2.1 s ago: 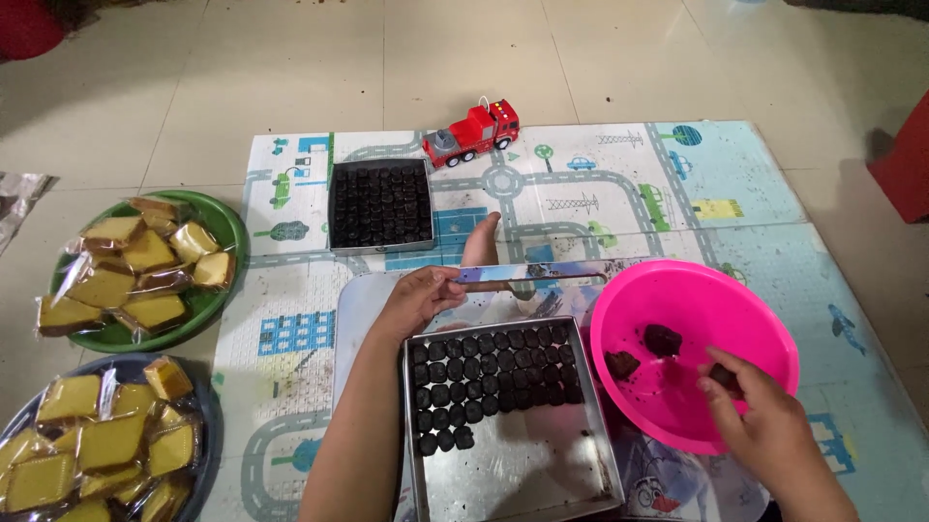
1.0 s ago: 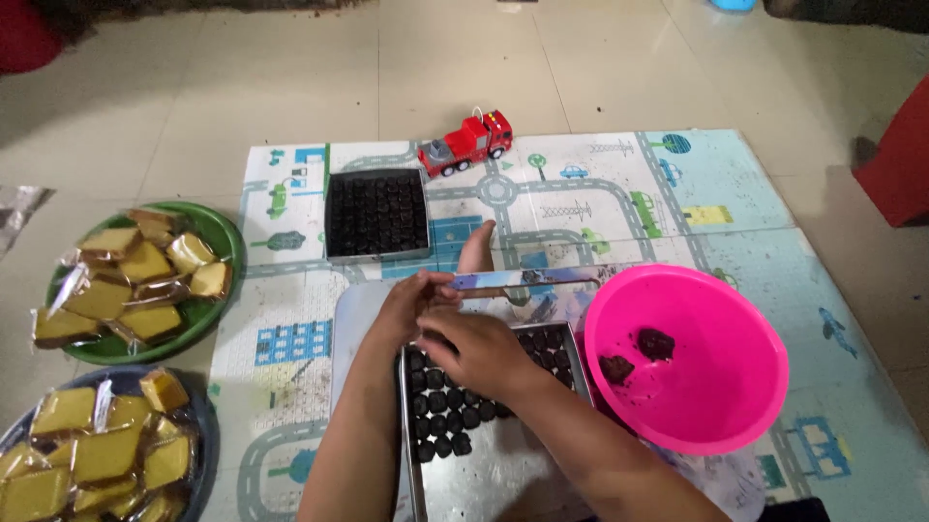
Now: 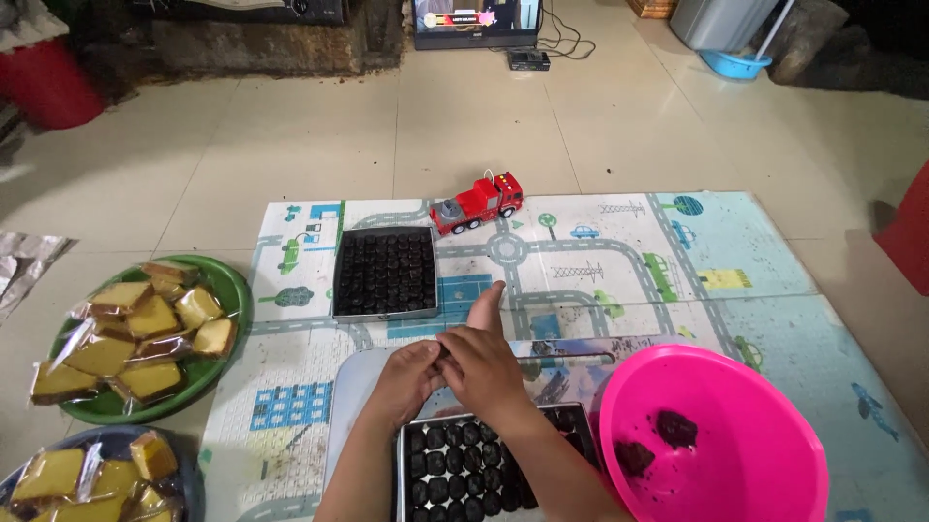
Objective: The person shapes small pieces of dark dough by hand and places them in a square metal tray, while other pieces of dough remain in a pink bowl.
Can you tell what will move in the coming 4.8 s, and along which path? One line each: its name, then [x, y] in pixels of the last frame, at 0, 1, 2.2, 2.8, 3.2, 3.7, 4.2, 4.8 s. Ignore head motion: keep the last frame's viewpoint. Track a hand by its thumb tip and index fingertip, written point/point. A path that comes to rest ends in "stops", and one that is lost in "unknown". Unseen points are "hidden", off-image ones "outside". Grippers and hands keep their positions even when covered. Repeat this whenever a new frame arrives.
left hand: [435, 344]/[445, 347] [445, 361]/[456, 364] [441, 351]/[443, 356] [443, 349]/[450, 361] [445, 355]/[452, 366] [441, 349]/[451, 358] [442, 351]/[447, 358] [433, 349]/[443, 352]
right hand: [437, 356]/[436, 327] [441, 368]/[441, 339] [442, 363]/[434, 344] [441, 366]/[439, 349] [442, 353]/[441, 340] stops

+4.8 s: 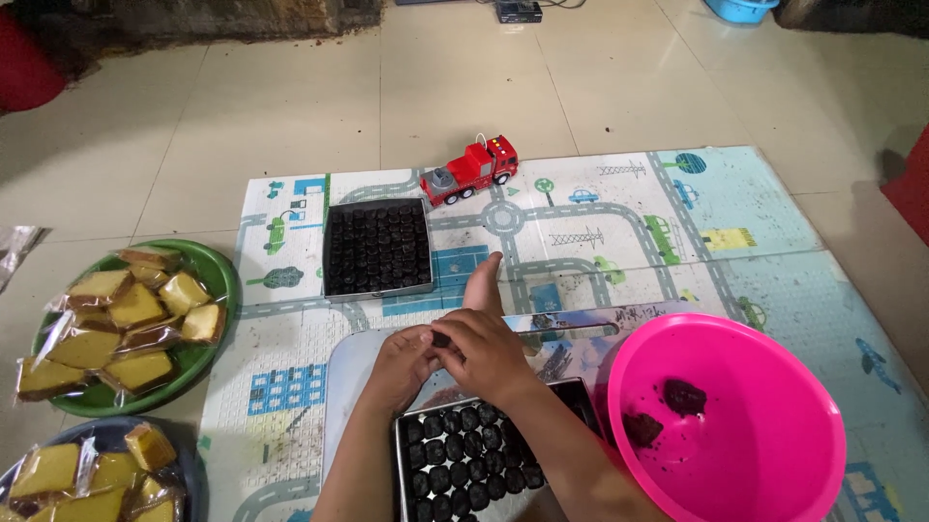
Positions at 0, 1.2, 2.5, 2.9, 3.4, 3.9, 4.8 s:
left hand: [429, 330]/[439, 333] [438, 333]/[440, 344] [451, 342]/[449, 357] [443, 340]/[440, 358] [443, 347]/[442, 360] [432, 331]/[444, 338] [432, 333]/[447, 334]

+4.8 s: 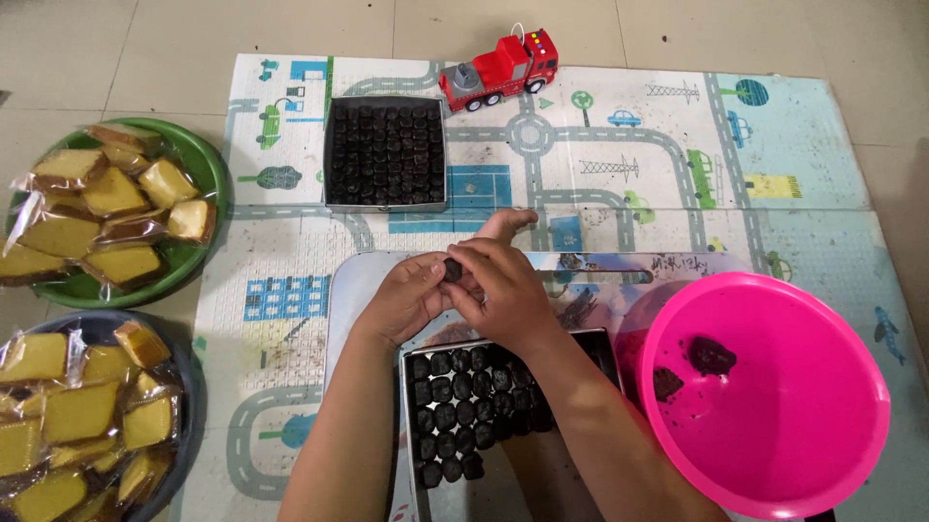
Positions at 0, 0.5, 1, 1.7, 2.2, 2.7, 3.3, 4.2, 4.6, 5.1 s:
left hand: [442, 261]/[459, 264] [447, 261]/[456, 259] [446, 260]/[459, 260] [447, 262]/[452, 269] [451, 257]/[458, 264] [453, 264]/[455, 257] [451, 265]/[450, 274] [445, 263]/[450, 250] [453, 264]/[453, 262] [460, 273]/[462, 270]

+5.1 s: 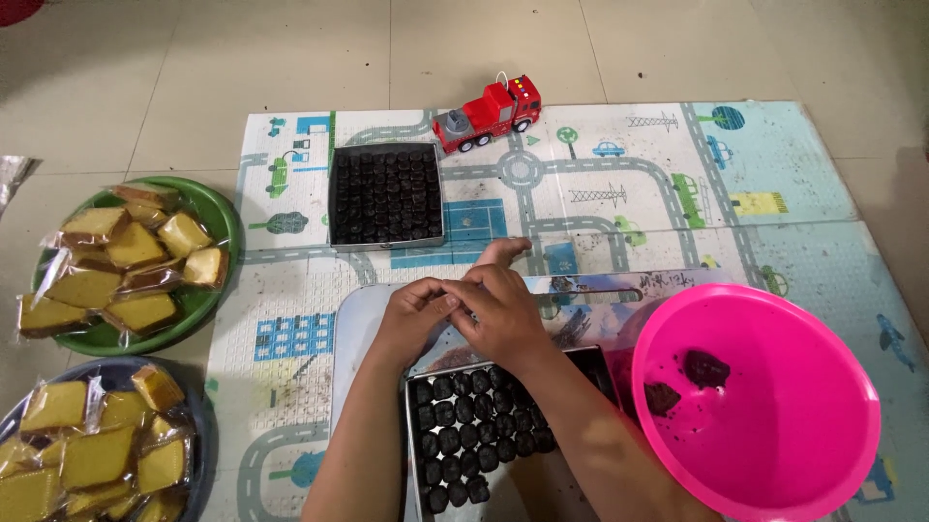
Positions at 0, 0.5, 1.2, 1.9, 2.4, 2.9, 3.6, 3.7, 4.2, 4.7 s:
left hand: [454, 296]/[456, 294] [453, 292]/[458, 289] [445, 288]/[448, 294] [439, 285]/[447, 286] [437, 284]/[441, 280] [440, 286]/[440, 282] [444, 289]/[439, 279] [445, 288]/[440, 278] [448, 291]/[441, 280] [453, 294]/[443, 281]

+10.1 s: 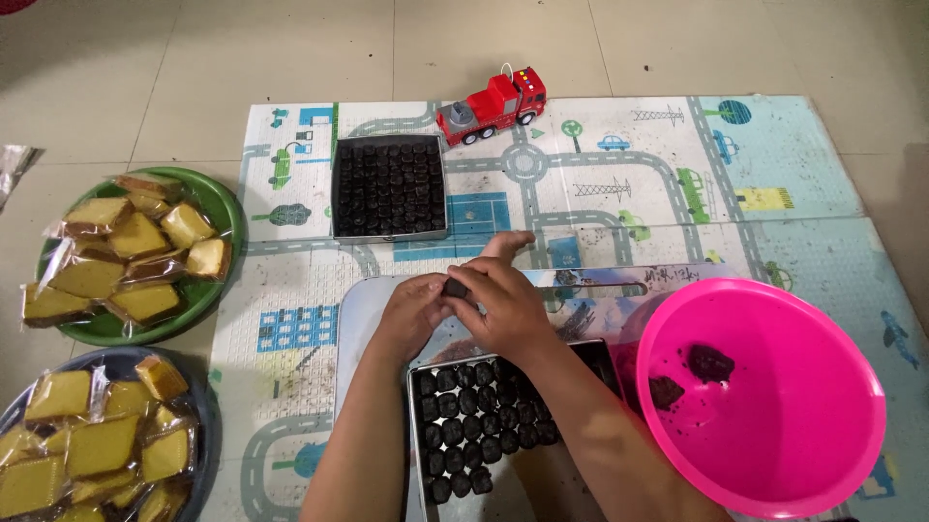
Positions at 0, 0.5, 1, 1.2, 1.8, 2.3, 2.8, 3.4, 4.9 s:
small piece of dark dough: [456, 289] [455, 289] [456, 288] [453, 289] [459, 293] [464, 293] [463, 295] [449, 324] [498, 476]
left hand: [442, 277]/[455, 283] [446, 283]/[458, 282] [448, 278]/[460, 284] [447, 274]/[459, 280] [455, 282]/[464, 293] [459, 285]/[460, 297] [460, 282]/[460, 297] [415, 267]/[456, 267] [437, 284]/[458, 275]
right hand: [451, 296]/[449, 267] [451, 301]/[446, 270] [452, 300]/[445, 269] [448, 305]/[447, 269] [451, 300]/[447, 276] [452, 301]/[452, 274] [451, 298]/[448, 272] [437, 327]/[437, 305] [503, 484]/[501, 466]

